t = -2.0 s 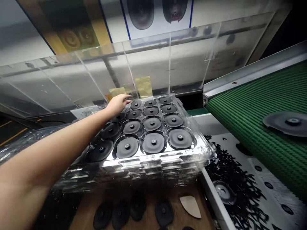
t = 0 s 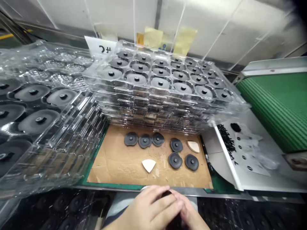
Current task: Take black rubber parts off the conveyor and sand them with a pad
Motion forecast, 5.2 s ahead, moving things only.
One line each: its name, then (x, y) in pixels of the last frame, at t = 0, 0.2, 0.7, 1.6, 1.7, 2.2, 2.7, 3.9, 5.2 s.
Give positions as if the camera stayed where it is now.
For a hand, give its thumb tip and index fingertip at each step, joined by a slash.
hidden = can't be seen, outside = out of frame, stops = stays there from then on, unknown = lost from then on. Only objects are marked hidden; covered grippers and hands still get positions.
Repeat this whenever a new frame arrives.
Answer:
black oval rubber part: (168, 194) (157, 201) (124, 165) (141, 166) (138, 186) (141, 169) (142, 170) (143, 182) (140, 176)
white wedge-shaped sanding pad: (149, 165) (149, 165) (140, 168) (129, 181) (144, 202) (157, 173) (155, 170) (154, 195) (152, 188)
left hand: (168, 224)/(182, 205) (154, 211)/(156, 180) (112, 165)/(120, 152) (140, 189)/(144, 165) (140, 196)/(144, 165) (138, 174)/(144, 157) (139, 171)/(144, 159) (156, 189)/(150, 162) (150, 180)/(144, 158)
right hand: (180, 209)/(156, 195) (158, 191)/(148, 185) (141, 168)/(139, 167) (143, 187)/(130, 178) (149, 198)/(137, 194) (159, 171)/(155, 167) (157, 173)/(154, 168) (155, 187)/(146, 187) (155, 184)/(144, 183)

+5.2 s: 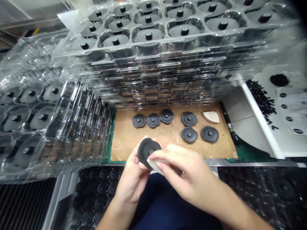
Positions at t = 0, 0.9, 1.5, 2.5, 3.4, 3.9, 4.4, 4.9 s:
black oval rubber part: (150, 153) (149, 146) hidden (157, 160) (163, 166) (153, 158) (145, 152) (136, 163)
white wedge-shaped sanding pad: (155, 165) (149, 159) (151, 148) (174, 145) (158, 152) (141, 160) (165, 146) (131, 153)
right hand: (157, 161)/(145, 161) (154, 159)/(140, 158) (169, 144)/(153, 147) (177, 148)/(168, 145) (170, 155)/(152, 162) (159, 153)/(144, 156) (164, 144)/(159, 142) (141, 156)/(130, 150)

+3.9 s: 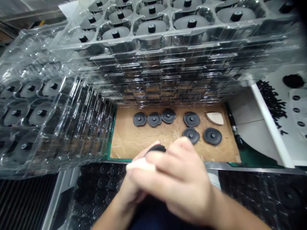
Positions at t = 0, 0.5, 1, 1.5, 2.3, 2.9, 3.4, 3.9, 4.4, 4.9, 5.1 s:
black oval rubber part: (152, 161) (144, 154) (135, 164) (147, 171) (169, 183) (158, 163) (140, 157) (135, 153) (136, 166) (142, 186) (132, 173)
white wedge-shaped sanding pad: (139, 165) (167, 147) (133, 154) (137, 158) (151, 161) (183, 153) (166, 150) (126, 165) (157, 167) (159, 144) (160, 138)
right hand: (158, 158)/(143, 159) (165, 146)/(160, 144) (140, 159)/(128, 152) (154, 157)/(139, 163) (188, 162)/(168, 162) (187, 160)/(176, 152) (163, 149)/(156, 148) (132, 169)/(118, 164) (154, 170)/(142, 165) (140, 164)/(124, 167) (157, 138)/(150, 136)

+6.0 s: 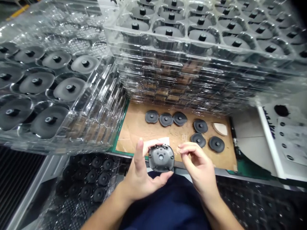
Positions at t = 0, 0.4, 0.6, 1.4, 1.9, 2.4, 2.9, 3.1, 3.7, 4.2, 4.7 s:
black oval rubber part: (161, 158) (168, 175) (172, 186) (216, 193) (219, 178) (217, 174) (206, 172) (205, 177) (201, 169) (198, 155) (200, 153)
left hand: (168, 170)/(141, 141) (178, 195)/(150, 140) (182, 209)/(158, 143) (215, 220)/(205, 156) (214, 191)/(253, 175) (215, 190)/(245, 168) (211, 195)/(206, 144) (214, 203)/(199, 141) (210, 194)/(197, 139) (198, 170)/(201, 135) (196, 167)/(211, 141)
right hand: (182, 154)/(180, 156) (177, 179)/(176, 172) (182, 194)/(181, 185) (231, 200)/(232, 202) (227, 188)/(229, 187) (221, 187)/(225, 182) (214, 185)/(218, 181) (214, 189)/(215, 185) (209, 178)/(214, 181) (205, 163)/(207, 162) (204, 159)/(209, 162)

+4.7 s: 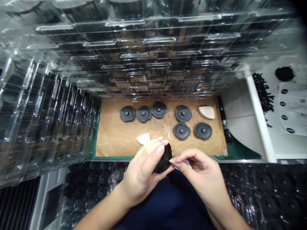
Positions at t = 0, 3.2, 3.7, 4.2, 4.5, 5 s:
black oval rubber part: (163, 158) hidden hidden hidden (139, 185) (119, 154)

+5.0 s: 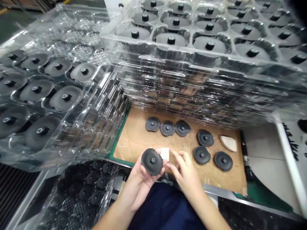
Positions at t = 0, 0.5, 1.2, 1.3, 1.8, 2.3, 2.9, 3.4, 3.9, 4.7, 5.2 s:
black oval rubber part: (152, 162) (146, 151) (169, 170) (172, 171) (192, 184) (186, 187) (171, 166) (171, 167) (187, 177) (193, 190) (193, 201)
white wedge-shaped sanding pad: (164, 153) (157, 162) (172, 154) (173, 185) (207, 181) (187, 174) (177, 171) (180, 189) (200, 171) (233, 183) hidden
left hand: (145, 165)/(154, 152) (138, 152)/(145, 145) (175, 175)/(177, 158) (178, 181)/(176, 154) (193, 204)/(187, 163) (193, 192)/(188, 165) (160, 169)/(166, 148) (173, 179)/(171, 150) (184, 193)/(181, 154) (187, 197)/(194, 166) (196, 207)/(195, 170)
right hand: (170, 163)/(169, 151) (159, 165)/(154, 159) (182, 173)/(171, 158) (180, 185)/(168, 173) (212, 189)/(198, 177) (208, 178)/(186, 178) (176, 171)/(172, 162) (179, 183)/(165, 176) (209, 182)/(192, 171) (224, 184)/(214, 169) (218, 199)/(188, 189)

